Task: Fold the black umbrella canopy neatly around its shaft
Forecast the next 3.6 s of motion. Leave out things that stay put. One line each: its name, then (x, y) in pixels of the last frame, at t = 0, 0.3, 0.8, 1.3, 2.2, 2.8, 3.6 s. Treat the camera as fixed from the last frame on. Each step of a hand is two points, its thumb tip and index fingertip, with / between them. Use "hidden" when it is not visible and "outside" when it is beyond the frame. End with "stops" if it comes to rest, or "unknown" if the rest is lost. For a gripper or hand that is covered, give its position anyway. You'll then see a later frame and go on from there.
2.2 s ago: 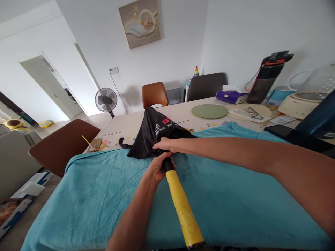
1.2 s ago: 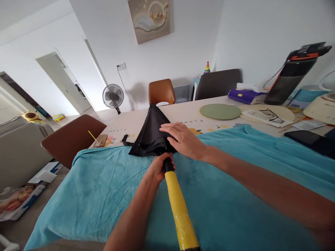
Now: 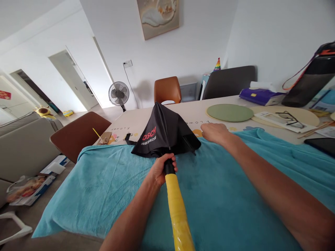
black umbrella with yellow handle: (164, 138) (163, 138) (162, 136) (165, 138) (157, 135) stops
left hand: (174, 154)/(172, 156) (172, 150)/(173, 154) (162, 144)/(173, 153) (170, 152)/(170, 155) (155, 144)/(163, 147) (156, 143)/(164, 149) (160, 148)/(159, 150)
right hand: (205, 133)/(202, 133) (178, 135)/(166, 129) (169, 145)/(161, 142) (182, 130)/(175, 128) (171, 142)/(162, 134) (166, 148)/(158, 147) (174, 140)/(169, 139)

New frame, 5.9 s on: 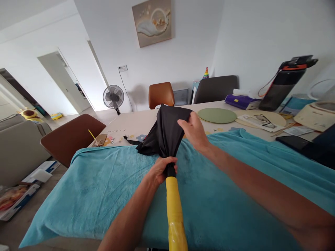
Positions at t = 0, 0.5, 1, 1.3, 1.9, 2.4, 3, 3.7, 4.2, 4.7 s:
black umbrella with yellow handle: (166, 139) (166, 136) (165, 131) (171, 137) (187, 133) (181, 139) (186, 142) (197, 143) (204, 141) (194, 139)
left hand: (177, 159)/(174, 161) (175, 156)/(173, 160) (171, 153)/(172, 157) (182, 155)/(181, 161) (183, 146)/(191, 147) (193, 150)/(193, 156) (205, 164)/(201, 169) (217, 178)/(214, 179) (203, 156)/(198, 163) (176, 140)/(174, 141)

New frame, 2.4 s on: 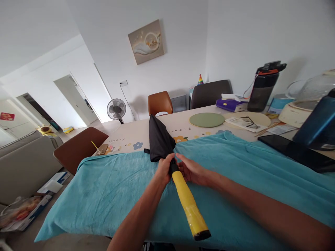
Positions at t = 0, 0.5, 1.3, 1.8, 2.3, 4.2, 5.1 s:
black umbrella with yellow handle: (162, 144) (167, 146) (174, 146) (179, 144) (176, 143) (179, 142) (181, 147)
left hand: (174, 153)/(174, 158) (183, 164)/(180, 169) (192, 175)/(190, 177) (176, 157)/(175, 163) (164, 145)/(162, 146) (188, 161)/(191, 163) (166, 156)/(168, 161)
right hand: (176, 154)/(175, 166) (175, 165)/(175, 174) (176, 164)/(177, 172) (183, 160)/(185, 160) (185, 156)/(188, 158) (186, 156)/(190, 161) (187, 158)/(191, 165)

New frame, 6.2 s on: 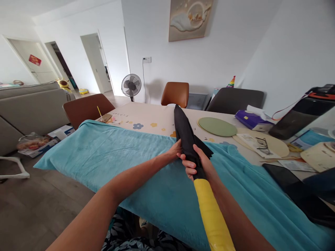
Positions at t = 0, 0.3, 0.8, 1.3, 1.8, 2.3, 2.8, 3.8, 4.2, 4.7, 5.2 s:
black umbrella with yellow handle: (187, 138) (189, 138) (184, 141) (183, 137) (185, 143) (185, 152) (187, 145) (181, 143) (188, 141) (194, 141) (189, 141)
right hand: (191, 145)/(183, 154) (190, 148)/(183, 154) (174, 157)/(175, 163) (175, 157)/(173, 161) (174, 161)/(176, 165) (175, 161)/(176, 164) (176, 158)/(177, 163) (180, 160)/(181, 163) (192, 149)/(182, 154) (191, 149)/(187, 154) (181, 155)/(183, 161)

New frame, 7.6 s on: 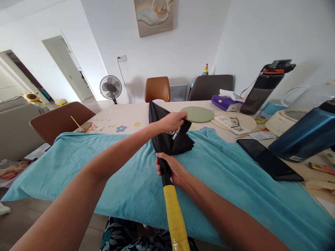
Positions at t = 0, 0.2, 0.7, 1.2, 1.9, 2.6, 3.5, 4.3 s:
black umbrella with yellow handle: (165, 140) (163, 140) (162, 137) (162, 136) (169, 134) (166, 140) (166, 142) (164, 136)
left hand: (181, 124)/(187, 124) (164, 123)/(172, 120) (137, 121)/(139, 121) (134, 145)/(138, 148) (166, 149)/(169, 145) (161, 130)/(169, 132) (183, 128)/(187, 130) (142, 118)/(146, 119)
right hand: (157, 154)/(158, 158) (157, 153)/(158, 158) (160, 147)/(158, 156) (161, 147)/(163, 154) (167, 143)/(162, 151) (157, 154)/(160, 157) (158, 153)/(160, 156) (165, 145)/(160, 156)

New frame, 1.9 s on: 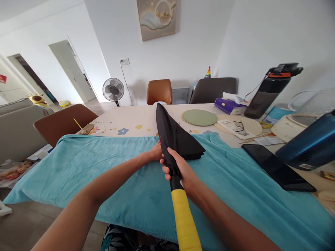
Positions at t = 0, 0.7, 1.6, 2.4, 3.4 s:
black umbrella with yellow handle: (172, 138) (168, 145) (168, 146) (166, 141) (166, 140)
left hand: (168, 153)/(171, 150) (164, 134)/(171, 137) (186, 133)/(190, 135) (144, 122)/(148, 123) (135, 128)/(139, 129)
right hand: (169, 148)/(164, 156) (159, 159)/(162, 162) (160, 158)/(162, 161) (167, 149)/(162, 161) (162, 155)/(165, 160)

